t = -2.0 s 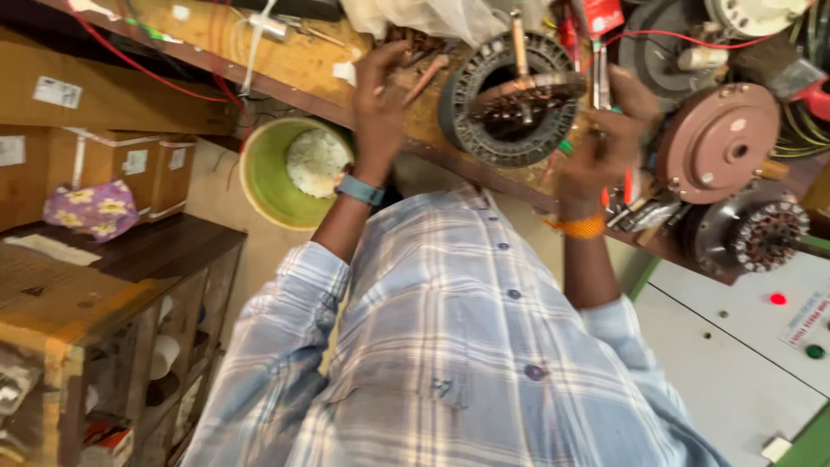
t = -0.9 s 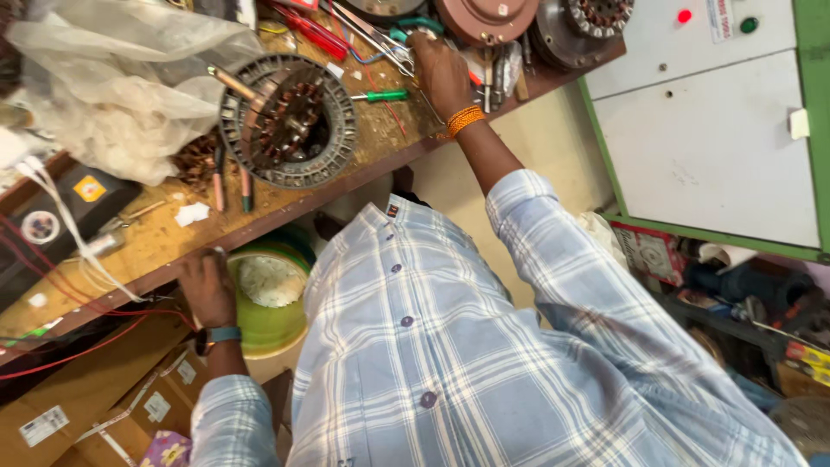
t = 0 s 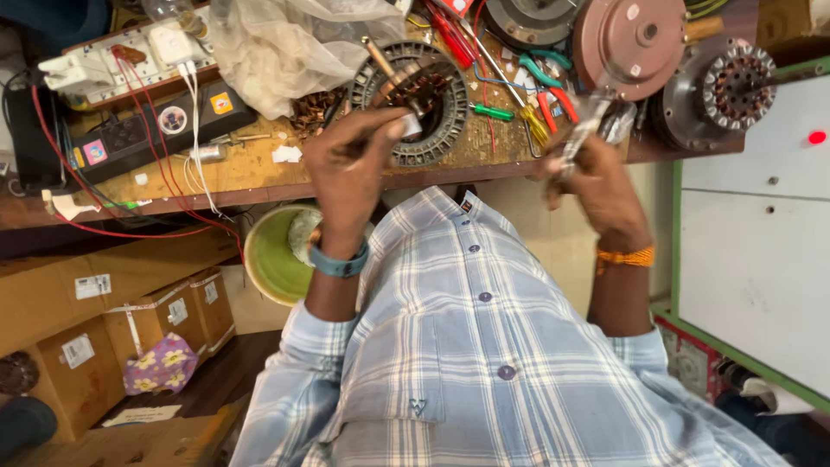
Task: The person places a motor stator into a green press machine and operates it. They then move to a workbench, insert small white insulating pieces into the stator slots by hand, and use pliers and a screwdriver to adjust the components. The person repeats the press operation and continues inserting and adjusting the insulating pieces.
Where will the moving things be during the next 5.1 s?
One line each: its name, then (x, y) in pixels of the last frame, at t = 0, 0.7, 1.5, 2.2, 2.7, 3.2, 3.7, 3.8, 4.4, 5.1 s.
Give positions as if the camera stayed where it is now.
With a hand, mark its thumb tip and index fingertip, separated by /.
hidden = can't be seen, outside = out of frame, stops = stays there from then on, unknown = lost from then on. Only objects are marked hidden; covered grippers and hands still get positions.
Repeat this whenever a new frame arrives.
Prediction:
steel scissors: (580, 134) (469, 147) (439, 152) (437, 152) (439, 154) (503, 125) hidden hidden hidden (473, 105)
small white insulating piece: (410, 126) (438, 109) (411, 103) (413, 104) (418, 108) (370, 115) (397, 164) (405, 167) (414, 167) (422, 145)
left hand: (396, 124)/(395, 109) (432, 100)/(435, 99) (400, 99)/(402, 94) (403, 96)/(404, 97) (409, 101)/(411, 100) (357, 114)/(365, 106) (388, 171)/(384, 165) (392, 170)/(390, 164) (409, 169)/(408, 161) (419, 161)/(409, 139)
right hand: (549, 164)/(550, 152) (477, 219)/(461, 194) (452, 233)/(424, 196) (445, 233)/(421, 195) (445, 236)/(420, 200) (492, 177)/(487, 161) (465, 143)/(453, 128) (424, 175)/(420, 153) (423, 174)/(430, 167) (428, 140)/(426, 134)

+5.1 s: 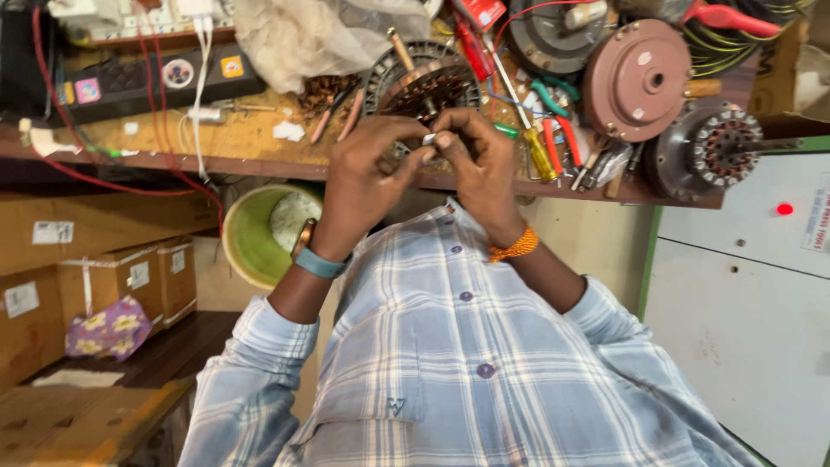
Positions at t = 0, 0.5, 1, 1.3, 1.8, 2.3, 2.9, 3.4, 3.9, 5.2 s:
small white insulating piece: (429, 139) (455, 133) (427, 171) (419, 169) (413, 163) (438, 177) (435, 127) (432, 86) (432, 92) (434, 83)
left hand: (425, 154)/(418, 130) (445, 144)/(445, 132) (419, 173)/(420, 167) (418, 168)/(413, 168) (410, 163)/(407, 151) (432, 188)/(431, 171) (421, 104)/(428, 62) (422, 92)/(419, 66) (427, 107)/(413, 79) (434, 90)/(414, 66)
right hand: (436, 136)/(435, 130) (455, 138)/(463, 113) (424, 179)/(438, 171) (427, 172)/(433, 161) (422, 166)/(422, 155) (438, 175)/(441, 175) (461, 84)/(454, 76) (445, 87)/(445, 78) (453, 96)/(446, 91) (443, 89)/(437, 49)

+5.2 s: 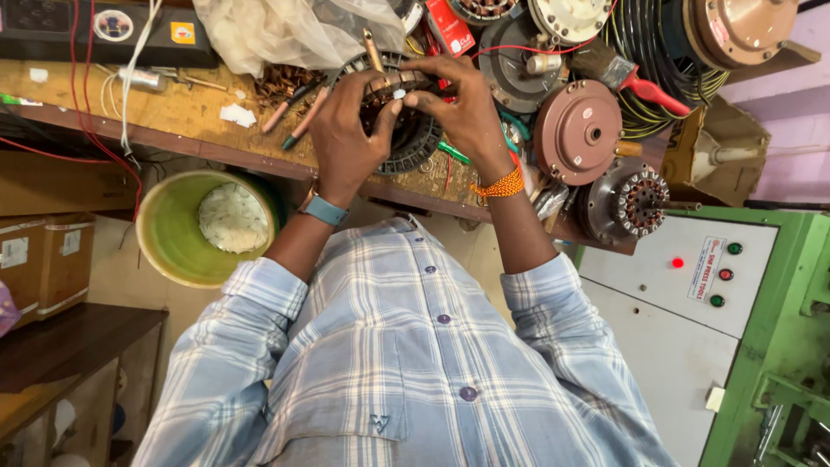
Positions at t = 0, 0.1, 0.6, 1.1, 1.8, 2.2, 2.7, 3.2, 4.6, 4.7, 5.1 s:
small white insulating piece: (399, 95) (399, 98) (393, 107) (393, 113) (378, 127) (379, 121) (389, 121) (397, 149) (467, 223) (478, 223) (460, 194)
copper-wound stator with shaft: (393, 91) (392, 90) (390, 97) (390, 103) (379, 116) (383, 110) (382, 117) (395, 137) (357, 110) stops
left hand: (398, 101)/(382, 73) (398, 107)/(379, 73) (396, 106)/(374, 98) (395, 112)/(372, 103) (370, 135)/(376, 112) (375, 137)/(375, 98) (377, 133)/(371, 101) (377, 156)/(382, 122) (341, 119)/(331, 91) (340, 117)/(333, 94) (337, 118)/(328, 100)
right hand: (407, 102)/(407, 63) (407, 108)/(405, 60) (399, 113)/(398, 80) (398, 118)/(397, 88) (393, 132)/(377, 99) (388, 128)/(380, 85) (418, 141)/(408, 136) (409, 159)/(403, 160) (466, 227)/(471, 218) (476, 228)/(481, 219) (469, 188)/(468, 190)

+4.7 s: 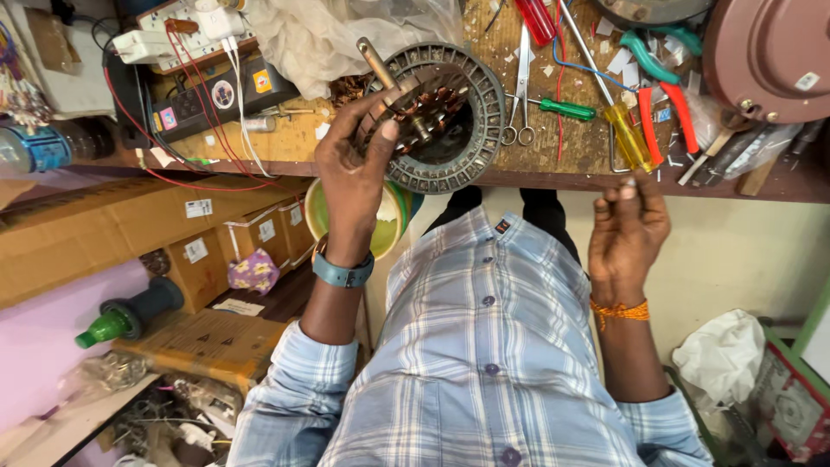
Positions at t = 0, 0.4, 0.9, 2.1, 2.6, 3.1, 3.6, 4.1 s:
small white insulating piece: (630, 183) (571, 174) (619, 134) (449, 118) (453, 119) (462, 122) (454, 129) (454, 120)
copper-wound stator with shaft: (411, 108) (412, 107) (434, 128) (424, 96) (428, 98) (430, 97) (432, 102) (427, 111)
left hand: (394, 125)/(386, 97) (396, 122)/(382, 106) (418, 97)/(441, 72) (434, 124)/(405, 48) (435, 114)/(428, 70) (433, 117)/(435, 68) (430, 120)/(423, 95) (427, 132)/(417, 88)
right hand: (626, 190)/(636, 175) (584, 164)/(584, 166) (626, 134)/(641, 125) (463, 119)/(460, 119) (458, 114)/(469, 111) (466, 121)/(476, 117) (455, 126)/(468, 122) (464, 117)/(470, 114)

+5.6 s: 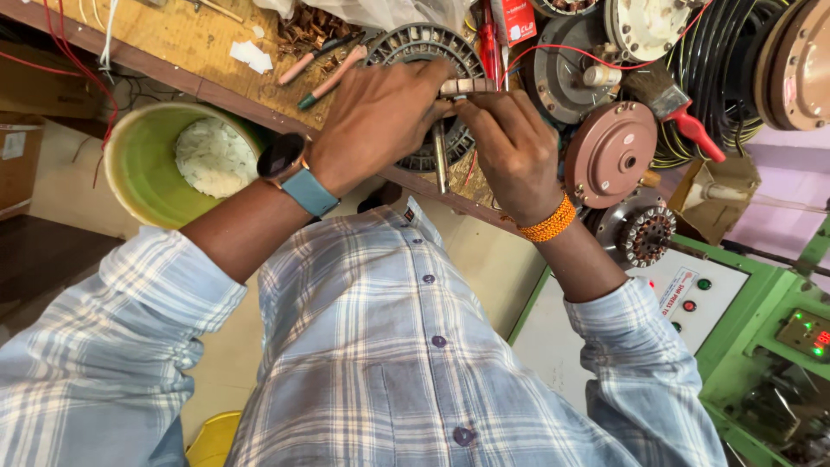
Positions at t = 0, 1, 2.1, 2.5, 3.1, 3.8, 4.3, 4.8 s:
small white insulating piece: (459, 100) (434, 140) (439, 142) (433, 140) hidden hidden hidden hidden
copper-wound stator with shaft: (451, 91) (435, 137) (436, 137) (431, 125) hidden hidden hidden hidden
curved steel winding arm: hidden hidden hidden hidden hidden outside (789, 397) (787, 389)
left hand: (446, 107)/(438, 77) (435, 161)/(419, 125) (427, 157)/(417, 139) (404, 171)/(393, 154) (509, 353)/(522, 345) outside (728, 423)/(739, 418) (714, 419)/(734, 416)
right hand: (472, 117)/(462, 102) (436, 161)/(448, 129) (445, 172)/(452, 140) (491, 230)/(491, 219) (517, 393)/(514, 382) outside outside outside

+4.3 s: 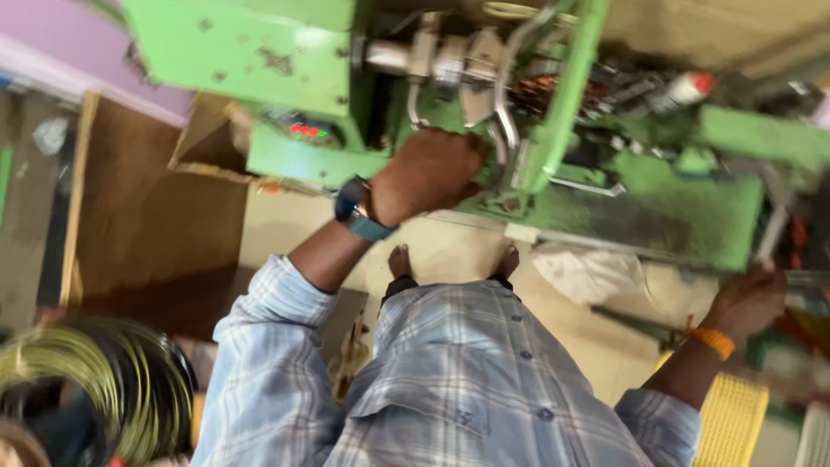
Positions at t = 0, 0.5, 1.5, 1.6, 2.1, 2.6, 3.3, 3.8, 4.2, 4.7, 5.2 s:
copper-wound stator with shaft: (551, 95) (551, 95) (579, 87) (580, 86) (576, 86) (571, 88) (568, 85) (557, 81) stops
curved steel winding arm: (416, 91) (398, 112) (434, 137) (433, 136) (444, 144) (444, 144) (432, 138) (429, 144) (428, 129) stops
steel machine lever: (774, 233) (792, 228) hidden hidden hidden hidden hidden hidden (815, 240) (777, 236) (699, 288)
left hand: (480, 193)/(475, 157) (475, 220)/(475, 160) (484, 207)/(506, 169) (492, 201)/(508, 162) (532, 121)/(514, 87) (544, 110)/(540, 82) (490, 209)/(497, 178) (474, 226)/(494, 182) (474, 180)/(477, 131) (434, 207)/(440, 196) (428, 232)/(430, 225)
right hand: (769, 264)/(764, 279) outside (599, 90)/(613, 32) (597, 94)/(612, 30) (602, 97)/(622, 55) (589, 94)/(607, 62) (582, 87)/(600, 54) (575, 86)/(587, 52) outside (782, 232)/(805, 230) (536, 83)/(531, 55)

